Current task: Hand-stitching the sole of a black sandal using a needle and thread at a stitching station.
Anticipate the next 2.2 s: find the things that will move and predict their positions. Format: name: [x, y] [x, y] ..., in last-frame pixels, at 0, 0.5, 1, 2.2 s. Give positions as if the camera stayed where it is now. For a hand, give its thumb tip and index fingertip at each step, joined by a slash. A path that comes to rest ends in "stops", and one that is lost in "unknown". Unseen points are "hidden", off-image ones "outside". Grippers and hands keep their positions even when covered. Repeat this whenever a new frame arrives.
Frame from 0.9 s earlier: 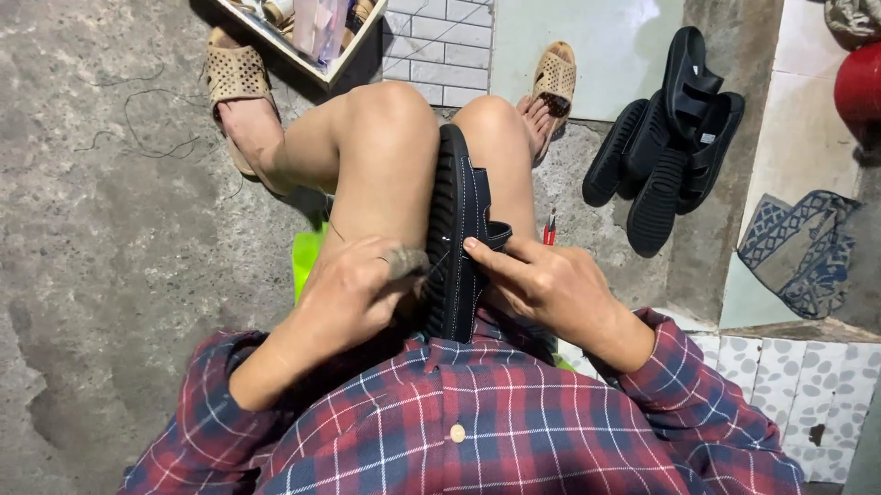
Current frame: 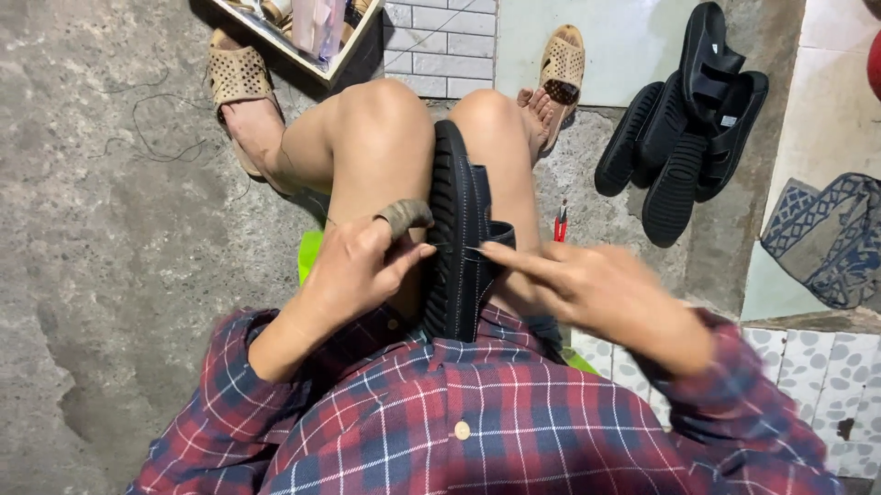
stitching awl needle: [480, 250] [522, 280] [514, 267] [798, 349]
thin dark thread: [429, 245] [486, 253] [495, 255] [489, 258]
left hand: [439, 250]/[405, 250] [441, 241]/[438, 218] [468, 267]/[454, 260] [397, 285]/[365, 293]
right hand: [540, 284]/[499, 253] [535, 297]/[517, 288] [527, 285]/[511, 272] [759, 371]/[758, 331]

